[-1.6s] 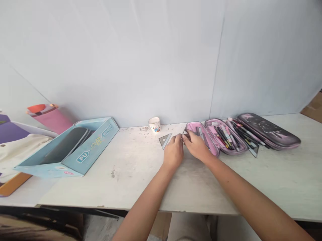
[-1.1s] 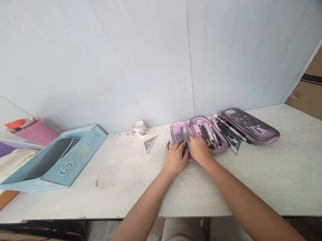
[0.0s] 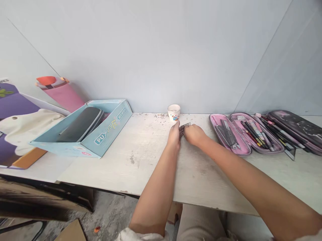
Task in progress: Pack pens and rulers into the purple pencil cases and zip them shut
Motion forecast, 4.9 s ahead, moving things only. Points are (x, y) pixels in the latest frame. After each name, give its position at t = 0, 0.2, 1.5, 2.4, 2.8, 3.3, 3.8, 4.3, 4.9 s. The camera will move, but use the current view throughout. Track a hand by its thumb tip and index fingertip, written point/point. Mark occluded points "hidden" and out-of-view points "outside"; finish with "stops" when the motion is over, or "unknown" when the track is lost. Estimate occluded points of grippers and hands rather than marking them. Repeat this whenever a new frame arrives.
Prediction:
purple pencil case with embossed bunny: (245, 134) (245, 134) (226, 140) (208, 126) (217, 134) (229, 141) (221, 141) (217, 139) (296, 128)
clear gray triangle ruler: (183, 129) (192, 120) hidden hidden hidden hidden hidden hidden hidden
left hand: (179, 121)/(182, 122) (188, 123)/(191, 120) (243, 166)/(242, 153) (213, 118)/(204, 115) (241, 132)/(225, 125) (257, 142)/(236, 137) (236, 136)/(232, 134) (191, 127)/(196, 128) outside/(310, 85)
right hand: (185, 133)/(186, 132) (200, 125)/(200, 122) (253, 129)/(246, 127) (223, 137)/(220, 134) (257, 143)/(253, 145) (252, 130)/(255, 133) (239, 137)/(232, 129) (236, 134)/(231, 128) outside

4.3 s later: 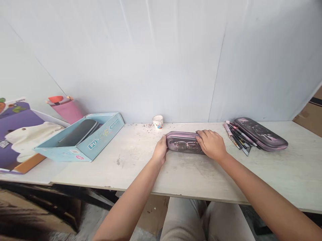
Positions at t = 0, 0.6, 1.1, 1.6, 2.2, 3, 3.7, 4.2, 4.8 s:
purple pencil case with embossed bunny: (188, 143) (233, 130) (228, 128) (163, 129) (132, 149) (124, 143) stops
purple pencil case with pink lining: (261, 134) (261, 134) (261, 134) (261, 134) (257, 131) (252, 128) (245, 128) (219, 132) (204, 132)
bunch of pens and rulers: (238, 137) (238, 137) (238, 137) (238, 137) (238, 137) (238, 137) (235, 129) (206, 130) (189, 135)
left hand: (164, 133)/(172, 134) (235, 98)/(236, 100) (225, 128)/(217, 118) (151, 130)/(148, 121) (127, 143)/(126, 140) (236, 141)/(228, 129) (250, 142)/(239, 125) (218, 145)/(212, 128) (200, 141)/(196, 128)
right hand: (197, 137)/(197, 133) (244, 124)/(252, 107) (236, 138)/(244, 124) (164, 139)/(170, 125) (133, 151)/(133, 149) (261, 126)/(258, 124) (253, 127)/(253, 122) (222, 131)/(225, 126) (207, 135)/(211, 126)

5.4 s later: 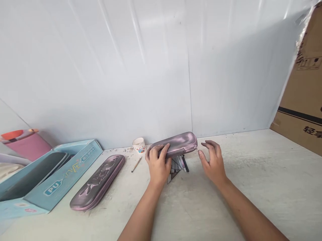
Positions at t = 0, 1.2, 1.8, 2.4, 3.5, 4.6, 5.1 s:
purple pencil case with pink lining: (173, 146) (183, 153) (176, 147) (174, 147) (182, 150) (233, 152) (234, 157)
left hand: (168, 156)/(169, 144) (173, 158)/(174, 148) (177, 156)/(174, 152) (176, 153)/(177, 153) (186, 158)/(174, 144) (226, 165)/(222, 156) (204, 173)/(206, 166)
right hand: (200, 154)/(201, 145) (209, 150)/(209, 150) (209, 151)/(210, 152) (195, 160)/(193, 157) (199, 168)/(201, 158) (240, 166)/(235, 157) (237, 174)/(235, 170)

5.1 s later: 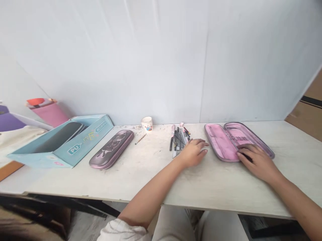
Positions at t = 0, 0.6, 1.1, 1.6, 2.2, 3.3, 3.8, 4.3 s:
thin wooden pencil: (140, 139) (141, 138) (170, 148) (168, 143) stops
pale pink highlighter: (173, 130) (173, 130) (172, 129) (185, 131) (186, 137) (171, 144) (173, 143) (180, 141)
dark slim pen: hidden hidden hidden hidden hidden (191, 144) (194, 137) (196, 137)
left hand: (206, 150)/(208, 146) (147, 141)/(147, 138) (176, 129)/(172, 129) (186, 127)/(188, 133) (189, 134)/(189, 142) (170, 131)/(173, 135) (177, 134)/(179, 138) (184, 140)/(184, 143)
right hand: (238, 156)/(236, 153) (182, 140)/(182, 141) (181, 137)/(180, 136) (190, 122)/(187, 125) (187, 136)/(186, 134) (194, 149)/(196, 146) (198, 139)/(199, 138) (200, 133)/(203, 130)

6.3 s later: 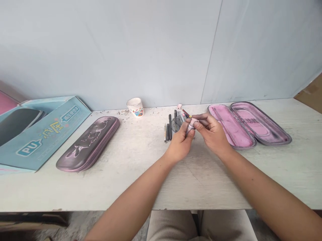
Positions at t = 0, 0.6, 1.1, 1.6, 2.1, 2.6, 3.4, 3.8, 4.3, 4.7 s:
pale pink highlighter: (191, 126) (184, 124) (162, 128) (165, 131) (166, 130) (173, 125) (285, 111) (277, 114) (269, 125) (269, 125)
left hand: (195, 131)/(195, 123) (183, 116)/(189, 125) (156, 115)/(167, 118) (156, 117)/(168, 120) (157, 118)/(166, 121) (167, 115)/(173, 119) (268, 133)/(263, 122) (267, 134)/(259, 128) (216, 131)/(214, 128) (165, 133)/(164, 131)
right hand: (195, 124)/(193, 119) (197, 125)/(186, 117) (185, 134)/(178, 140) (184, 135)/(179, 142) (182, 137)/(180, 144) (179, 135)/(179, 138) (278, 116)/(267, 110) (273, 121)/(267, 118) (271, 129)/(266, 126) (218, 127)/(214, 125)

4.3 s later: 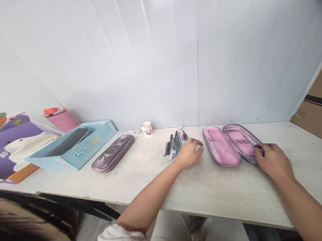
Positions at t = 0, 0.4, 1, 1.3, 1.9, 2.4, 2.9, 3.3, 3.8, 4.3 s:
black marker pen: (169, 148) (167, 147) (170, 146) (173, 146) (243, 131) (255, 140) (248, 144) (243, 148) stops
left hand: (202, 148)/(203, 146) (167, 149)/(166, 147) (165, 147)/(165, 147) (173, 147)/(178, 149) (236, 136)/(239, 133) (244, 144)/(245, 139) (179, 143)/(181, 139) (178, 150)/(181, 143) (178, 143)/(182, 142) (179, 142)/(181, 147)
right hand: (258, 149)/(256, 147) (205, 145)/(204, 144) (174, 147)/(173, 148) (175, 144)/(175, 145) (242, 136)/(242, 134) (251, 142)/(254, 142) (234, 142)/(235, 142) (186, 146)/(189, 145) (185, 146)/(186, 147) (181, 140)/(184, 132)

